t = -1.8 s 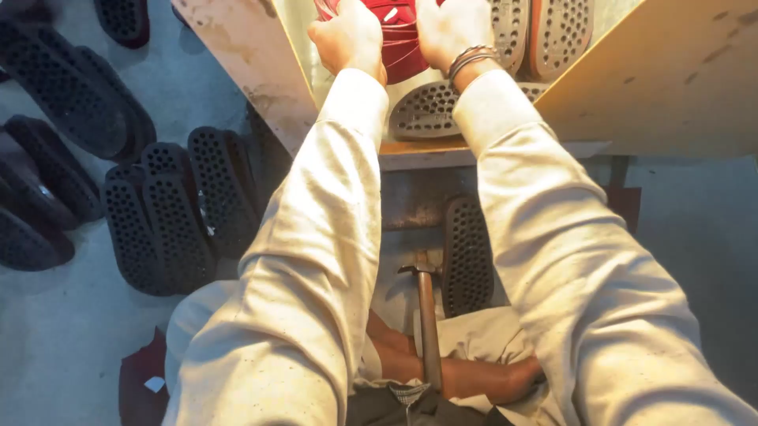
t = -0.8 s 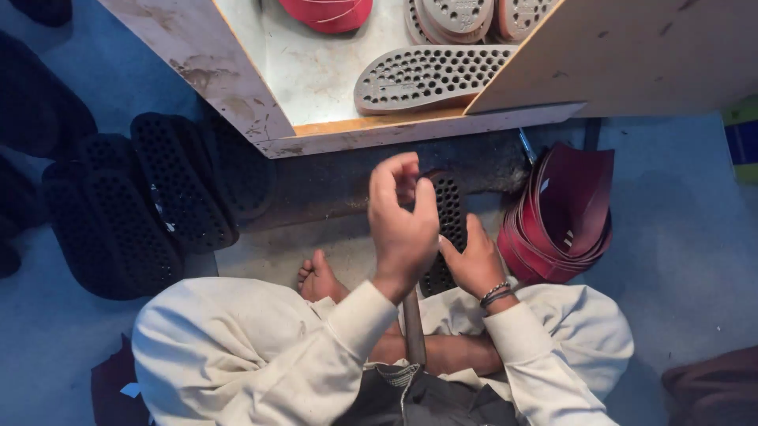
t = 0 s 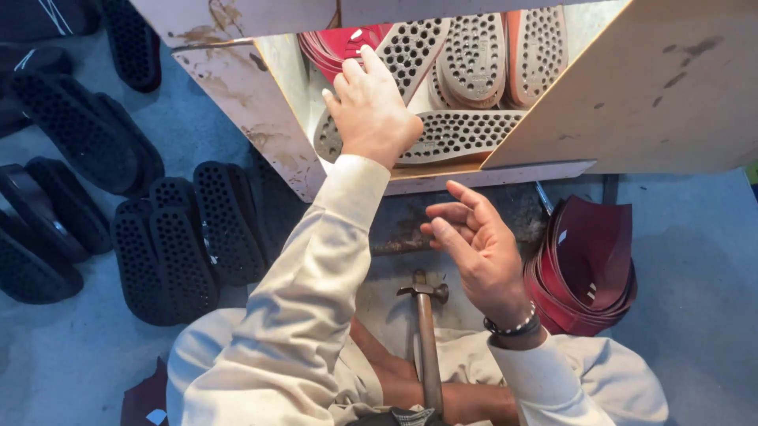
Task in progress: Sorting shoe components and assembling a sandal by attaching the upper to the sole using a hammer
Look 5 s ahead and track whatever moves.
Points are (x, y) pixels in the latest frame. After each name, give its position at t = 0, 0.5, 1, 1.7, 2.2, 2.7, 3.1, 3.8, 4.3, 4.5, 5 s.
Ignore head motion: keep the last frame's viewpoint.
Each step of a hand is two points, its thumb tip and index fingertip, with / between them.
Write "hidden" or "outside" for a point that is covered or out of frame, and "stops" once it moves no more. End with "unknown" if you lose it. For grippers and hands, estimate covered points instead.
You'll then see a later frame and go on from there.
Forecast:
perforated sole with brown edge: (388, 80) (381, 90) (387, 89) (430, 124) (430, 124) (430, 124) hidden hidden hidden hidden hidden
wooden cabinet door: (646, 95) (646, 95) (646, 95) (646, 95) (640, 103) (460, 104) (407, 96) stops
bundle of maroon shoe uppers: (583, 266) (583, 266) (583, 266) (583, 266) (583, 266) (583, 266) (583, 266) (600, 270) (621, 281) (734, 322) outside
left hand: (401, 120)/(360, 46) (381, 129)/(358, 65) (373, 127)/(370, 67) (463, 240)/(466, 222) (531, 149)/(520, 115) (454, 218)/(428, 167) (500, 309)/(486, 258) (518, 378)/(527, 368) (581, 325)/(540, 294) (636, 367)/(591, 317) outside
right hand: (439, 224)/(449, 186) (467, 234)/(477, 199) (516, 225)/(526, 189) (587, 203)/(604, 188) (715, 147)/outside (667, 160)/(734, 120) (489, 267)/(490, 237) (541, 322)/(579, 280) (568, 319)/(583, 304) (625, 367)/(662, 353) outside

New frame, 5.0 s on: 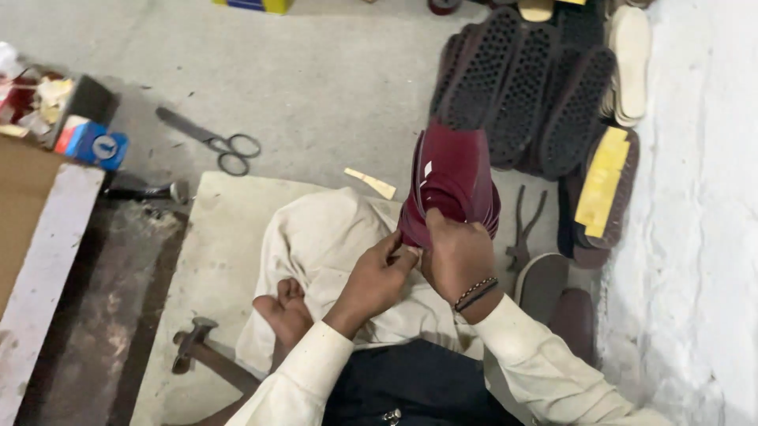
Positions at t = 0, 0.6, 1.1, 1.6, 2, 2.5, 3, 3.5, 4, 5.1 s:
bundle of maroon shoe uppers: (450, 183) (476, 214) (462, 222) stops
black perforated sole: (481, 71) (481, 71) (481, 71) (484, 72) (444, 63) (296, 120) (243, 164) (234, 164) (235, 160) (277, 118)
black perforated sole: hidden hidden hidden hidden hidden hidden hidden hidden (165, 214) (142, 190)
left hand: (423, 247)/(409, 226) (448, 215)/(420, 201) (468, 105)/(413, 105) (486, 91)/(438, 91) (444, 84)/(432, 86) (308, 148)/(313, 152) (181, 188)/(255, 170) (202, 183)/(249, 181) (211, 183)/(249, 181) (181, 203)/(210, 186)
right hand: (430, 252)/(432, 233) (447, 273)/(450, 249) (509, 139)/(518, 117) (495, 125)/(518, 91) (493, 136)/(513, 102) (402, 138)/(411, 113) (273, 197)/(280, 159) (264, 190)/(274, 158) (270, 183)/(280, 150) (308, 135)/(319, 107)

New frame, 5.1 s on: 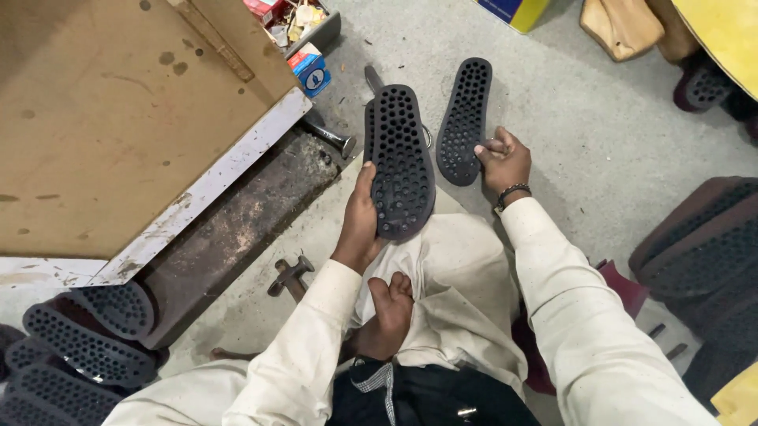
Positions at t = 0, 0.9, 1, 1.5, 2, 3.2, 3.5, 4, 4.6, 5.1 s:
black perforated sole: (464, 121) (464, 98) (464, 98) (464, 98) (464, 98) (464, 98) (464, 98) (464, 98) hidden hidden
black perforated sole: (402, 162) (418, 155) (430, 153) (513, 116) (510, 96) (510, 96) (510, 96) (510, 96) (510, 96) (506, 87)
black perforated sole: hidden (380, 121) (392, 118) (401, 136) (420, 138) (464, 132) (522, 109) (513, 105) stops
black perforated sole: hidden hidden hidden hidden hidden (408, 130) (414, 108) (439, 92) (446, 96) (448, 98)
left hand: (372, 165)/(391, 157) (369, 172)/(380, 165) (380, 166)/(389, 164) (383, 163)/(396, 168) (402, 153)/(420, 156) (391, 147)/(400, 144) (400, 135)/(395, 121) (428, 108)/(422, 94) (437, 117)/(415, 109) (448, 131)/(431, 126)
right hand: (478, 149)/(503, 128) (439, 148)/(443, 138) (436, 166)/(445, 145) (529, 120)/(535, 112) (454, 158)/(456, 142) (492, 151)/(505, 129) (547, 140)/(555, 125) (533, 133)/(545, 115) (530, 134)/(547, 116) (505, 133)/(521, 120)

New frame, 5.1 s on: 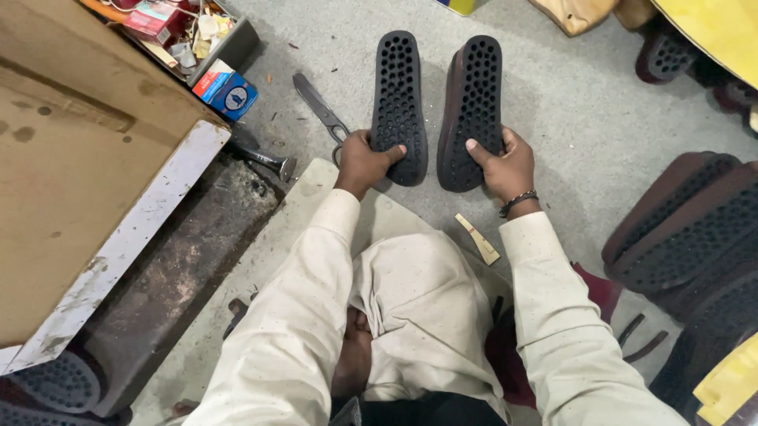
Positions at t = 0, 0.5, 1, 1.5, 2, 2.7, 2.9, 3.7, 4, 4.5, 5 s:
black perforated sole: (445, 118) (414, 118) (351, 127) (357, 126) hidden hidden hidden hidden hidden hidden hidden
black perforated sole: (474, 112) (456, 103) (400, 110) (402, 110) (398, 114) (386, 105) stops
black perforated sole: (399, 108) (355, 109) (336, 115) (337, 112) (338, 112) (324, 110) stops
black perforated sole: (689, 231) (689, 231) (689, 231) (689, 231) (689, 231) (689, 231) (689, 231) (709, 219) (723, 226) (608, 167) (493, 180)
left hand: (404, 147)/(386, 140) (359, 144)/(328, 133) (341, 148)/(313, 136) (345, 145)/(318, 135) (345, 155)/(303, 134) (542, 227)/(554, 216) (648, 287)/(645, 258) (694, 254)/(641, 211) (713, 260)/(649, 220) (606, 217)/(592, 201) (500, 230)/(470, 206)
right hand: (466, 141)/(483, 123) (453, 132)/(460, 109) (396, 135)/(407, 110) (398, 136)/(437, 108) (392, 150)/(436, 111) (548, 220)/(538, 204) (670, 283)/(673, 270) (707, 297)/(720, 293) (713, 288)/(742, 267) (696, 289)/(753, 281) (495, 245)/(534, 205)

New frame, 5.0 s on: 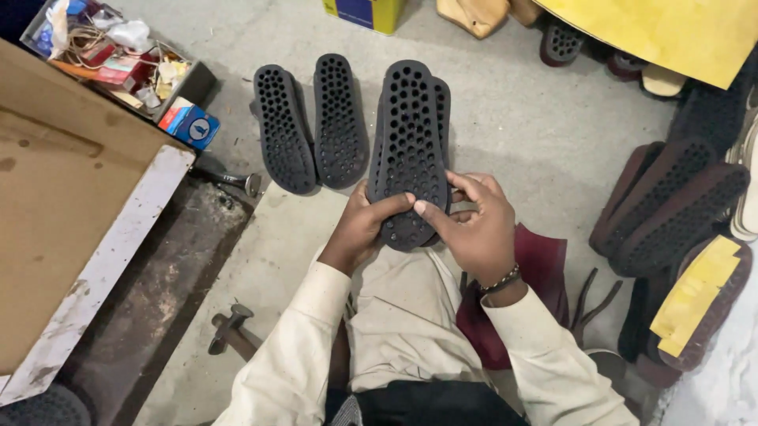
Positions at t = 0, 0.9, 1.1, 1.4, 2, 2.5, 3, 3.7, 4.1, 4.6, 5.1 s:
black perforated sole: (410, 151) (453, 125) (450, 126) (447, 108) (390, 116) (400, 118) stops
black perforated sole: hidden (373, 135) (375, 132) (374, 127) (441, 108) (441, 108) hidden hidden hidden hidden hidden
black perforated sole: hidden (341, 108) (343, 107) (334, 105) (326, 132) (354, 130) (439, 111) (446, 118) (442, 117) (442, 117) (454, 124)
black perforated sole: hidden hidden hidden hidden (368, 156) (392, 137) (359, 130) (391, 115) (383, 115) (381, 113) (372, 113)
left hand: (422, 191)/(401, 179) (366, 152)/(362, 157) (364, 151)/(360, 157) (318, 139)/(346, 146) (316, 150)/(324, 150) (339, 145)/(350, 148) (354, 160)/(346, 145) (387, 140)/(365, 125) (386, 147)/(361, 117) (388, 157)/(387, 134) (486, 185)/(490, 170)
right hand: (420, 204)/(449, 169) (470, 152)/(486, 136) (458, 158)/(488, 132) (387, 165)/(395, 138) (399, 140)/(412, 120) (393, 159)/(403, 133) (460, 148)/(473, 126) (468, 148)/(482, 125) (460, 150)/(476, 131) (459, 149)/(469, 130) (500, 175)/(509, 165)

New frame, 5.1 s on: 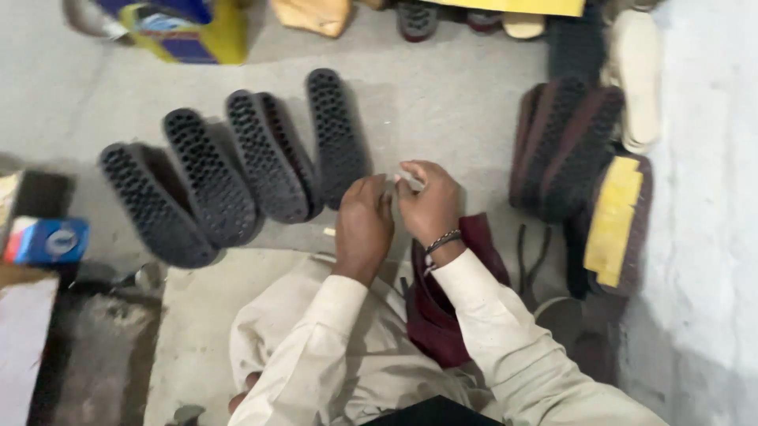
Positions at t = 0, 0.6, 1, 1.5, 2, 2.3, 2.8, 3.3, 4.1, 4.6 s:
black perforated sole: (585, 154) (573, 153) (548, 149) (459, 164) (377, 189) (377, 180) (399, 129) (388, 144) stops
black perforated sole: hidden hidden hidden (413, 123) (304, 209) (310, 208) (305, 213) (308, 214) (343, 199) (454, 135)
stacked black perforated soles: hidden hidden hidden hidden (309, 144) (315, 148) (330, 177) (333, 178) (311, 220) (332, 201)
left hand: (387, 194)/(385, 178) (524, 241)/(520, 216) (520, 227)/(515, 188) (413, 163)/(438, 156) (318, 206)/(315, 204) (317, 202)/(322, 207) (308, 214)/(316, 208) (308, 214)/(313, 208) (312, 212)/(319, 209) (328, 218)/(317, 196)
right hand: (398, 178)/(404, 164) (558, 196)/(560, 212) (522, 186)/(561, 201) (445, 235)/(450, 202) (389, 229)/(393, 200) (389, 217)/(397, 189) (407, 153)/(423, 135) (409, 145)/(416, 171) (377, 218)/(377, 198) (472, 150)/(483, 137)

